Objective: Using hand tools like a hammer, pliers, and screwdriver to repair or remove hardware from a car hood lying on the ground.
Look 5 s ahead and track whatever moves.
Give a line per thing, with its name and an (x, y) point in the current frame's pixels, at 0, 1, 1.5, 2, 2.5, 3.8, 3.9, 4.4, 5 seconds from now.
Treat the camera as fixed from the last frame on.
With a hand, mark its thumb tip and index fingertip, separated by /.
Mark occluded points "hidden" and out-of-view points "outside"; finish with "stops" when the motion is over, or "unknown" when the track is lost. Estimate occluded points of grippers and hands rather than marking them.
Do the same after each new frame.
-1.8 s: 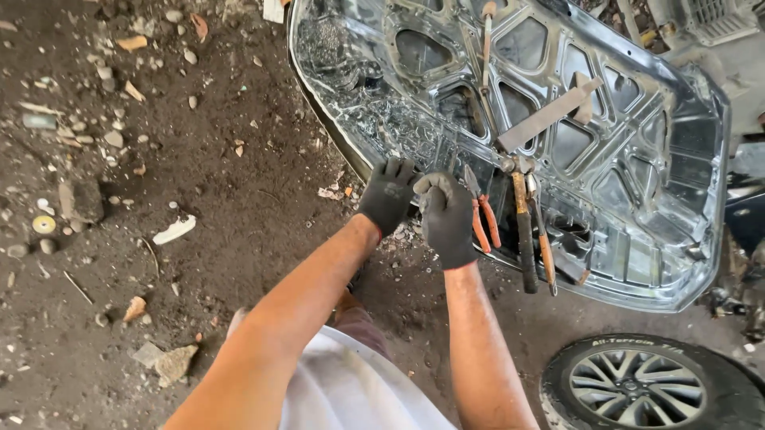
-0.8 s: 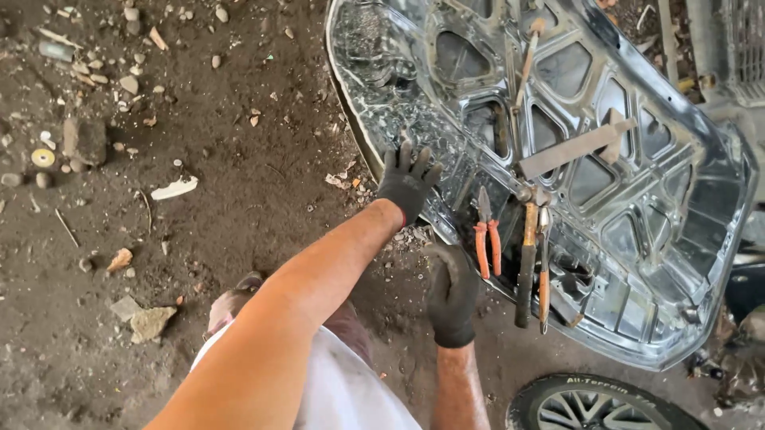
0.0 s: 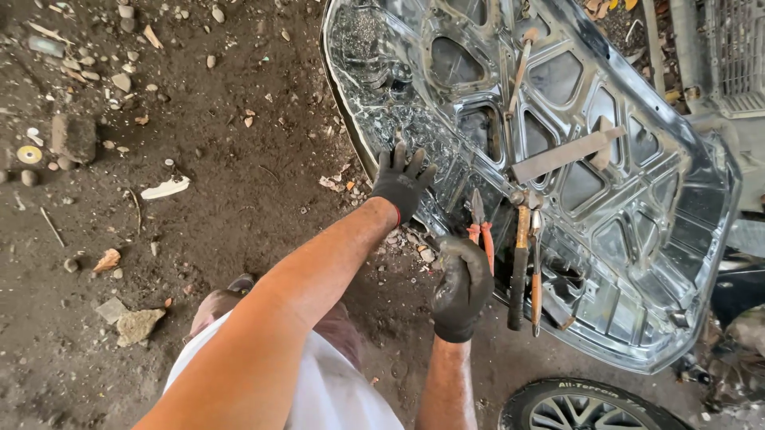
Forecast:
bent-tip metal screwdriver: (440, 242) (424, 261) (410, 261) (440, 233) (505, 273) (454, 264) (453, 264) (456, 264) (459, 261)
left hand: (413, 192)/(435, 166) (409, 199)/(437, 167) (414, 206)/(436, 165) (412, 202)/(434, 165) (413, 200)/(433, 166) (406, 235)/(409, 232) (404, 227)/(409, 228) (400, 227)/(403, 225) (405, 236)/(409, 224)
right hand: (453, 255)/(449, 247) (427, 279)/(419, 274) (407, 283)/(401, 281) (451, 243)/(451, 234) (534, 279)/(539, 263) (475, 291)/(468, 272) (474, 288)/(467, 269) (476, 278)/(464, 261) (473, 288)/(466, 266)

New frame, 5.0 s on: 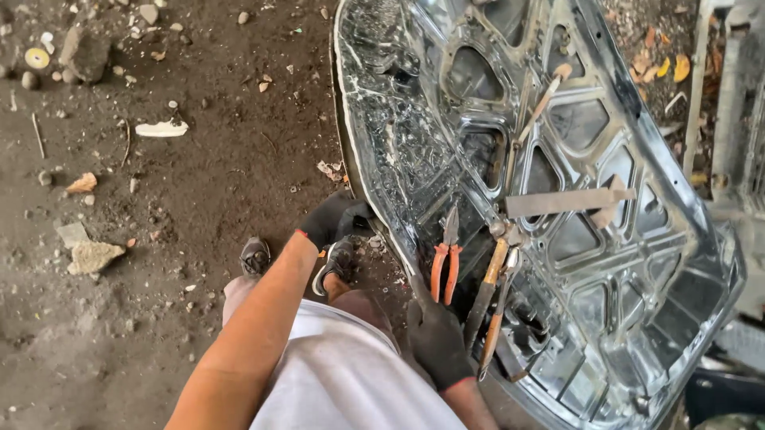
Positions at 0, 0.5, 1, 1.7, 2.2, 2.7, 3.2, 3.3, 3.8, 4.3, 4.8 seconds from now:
bent-tip metal screwdriver: (410, 272) (409, 277) (405, 272) (403, 269) (394, 265) (400, 269) (398, 276) (398, 276) (393, 273) (404, 275) (398, 278)
left hand: (370, 231)/(377, 221) (367, 234)/(374, 224) (368, 228)/(376, 220) (370, 217)/(378, 221) (365, 213)/(374, 218) (365, 212)/(373, 216) (364, 228)/(370, 221) (362, 228)/(365, 217) (362, 219)/(368, 218) (361, 227)/(370, 220) (357, 216)/(363, 219)
right hand: (414, 304)/(416, 280) (420, 305)/(417, 277) (411, 303)/(411, 274) (408, 299)/(409, 270) (404, 292)/(402, 269) (407, 303)/(407, 275) (413, 306)/(411, 281) (414, 305)/(410, 280) (397, 308)/(402, 282) (415, 303)/(410, 274) (413, 307)/(408, 278)

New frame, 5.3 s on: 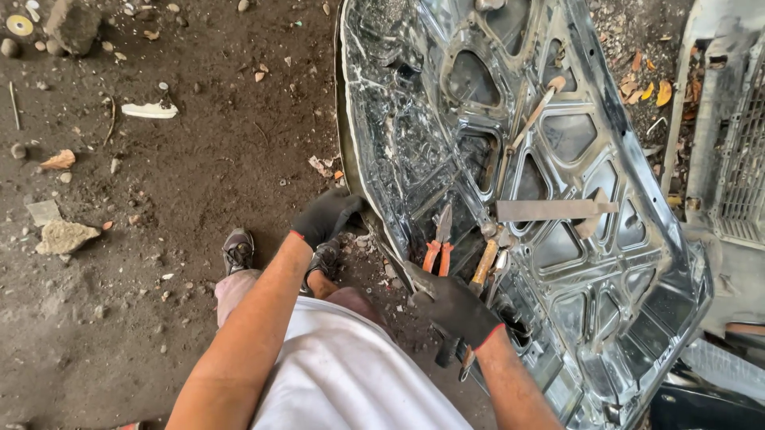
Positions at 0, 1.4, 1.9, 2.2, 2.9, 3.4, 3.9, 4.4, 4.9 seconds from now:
bent-tip metal screwdriver: (404, 270) (407, 268) (397, 267) (462, 284) (455, 296) (434, 297) (413, 324) (445, 323) (504, 321)
left hand: (364, 224)/(363, 213) (370, 203)/(375, 208) (358, 200)/(365, 206) (356, 222)/(362, 219) (363, 214)/(369, 217) (348, 238)/(351, 241) (338, 288)/(339, 270) (374, 291)/(372, 282) (281, 276)/(277, 273)
right hand: (416, 300)/(410, 267) (421, 297)/(414, 270) (416, 291)/(409, 265) (458, 295)/(465, 279) (459, 312)/(461, 292) (437, 310)/(442, 292) (418, 341)/(419, 315) (452, 331)/(449, 321) (505, 328)/(507, 326)

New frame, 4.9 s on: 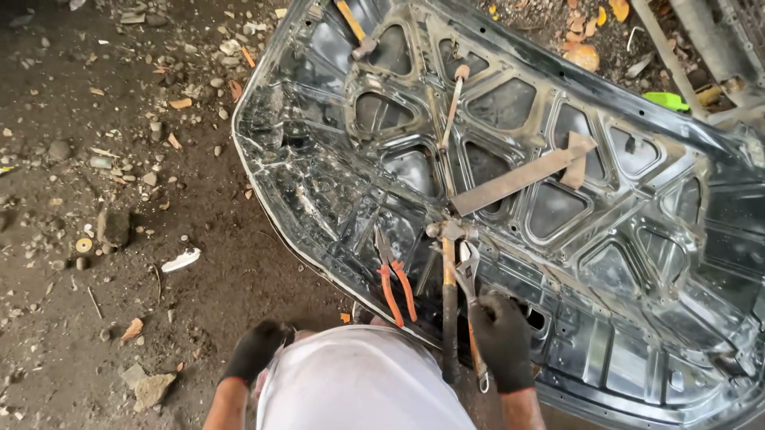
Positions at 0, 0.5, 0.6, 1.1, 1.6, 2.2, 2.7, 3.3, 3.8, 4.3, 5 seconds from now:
bent-tip metal screwdriver: (471, 296) (422, 271) (418, 269) (324, 332) (302, 336) (276, 322) (240, 335) (251, 324) (258, 292) (262, 282) (270, 275)
left hand: (280, 333)/(279, 331) (237, 378)/(232, 379) (230, 378)/(226, 376) (199, 302)/(202, 298) (253, 304)/(261, 294) (218, 277)/(228, 260) (251, 253)/(249, 239) (276, 255)/(290, 242) (297, 259)/(312, 243) (282, 205)/(312, 208) (280, 214)/(311, 219)
right hand: (472, 304)/(477, 300) (423, 284)/(431, 282) (418, 284)/(428, 281) (327, 354)/(334, 328) (296, 359)/(309, 334) (265, 344)/(279, 317) (232, 349)/(244, 333) (239, 333)/(249, 324) (262, 308)/(261, 296) (276, 290)/(268, 283) (289, 274)/(278, 273)

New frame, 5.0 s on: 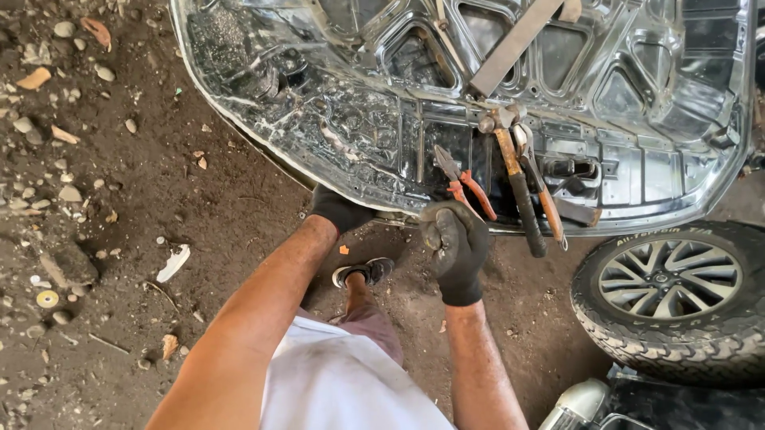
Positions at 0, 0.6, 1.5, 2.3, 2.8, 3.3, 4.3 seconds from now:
bent-tip metal screwdriver: (423, 221) (420, 222) (429, 227) (454, 246) (441, 233) (431, 238) hidden
left hand: (334, 167)/(367, 156) (335, 161)/(364, 150) (387, 202)/(381, 186) (383, 211)/(376, 192) (389, 210)/(378, 193) (409, 254)/(408, 228) (412, 253)/(414, 238)
right hand: (443, 209)/(427, 215) (439, 214)/(423, 219) (447, 245)/(432, 238) (475, 251)/(467, 243) (456, 237)/(444, 233) (441, 240)/(428, 238) (435, 270)/(434, 271)

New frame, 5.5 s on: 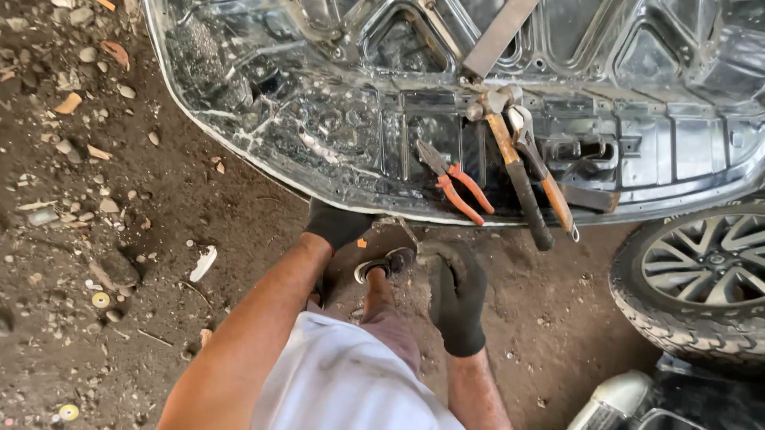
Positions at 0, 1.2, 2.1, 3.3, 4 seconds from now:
bent-tip metal screwdriver: (417, 245) (396, 247) (408, 257) (463, 289) (465, 220)
left hand: (385, 206)/(378, 189) (378, 200)/(373, 181) (372, 204)/(367, 184) (376, 199)/(367, 177) (374, 189)/(369, 166)
right hand: (436, 257)/(427, 248) (417, 265)/(405, 248) (412, 291)/(422, 263) (462, 318)/(462, 290) (461, 216)/(453, 211)

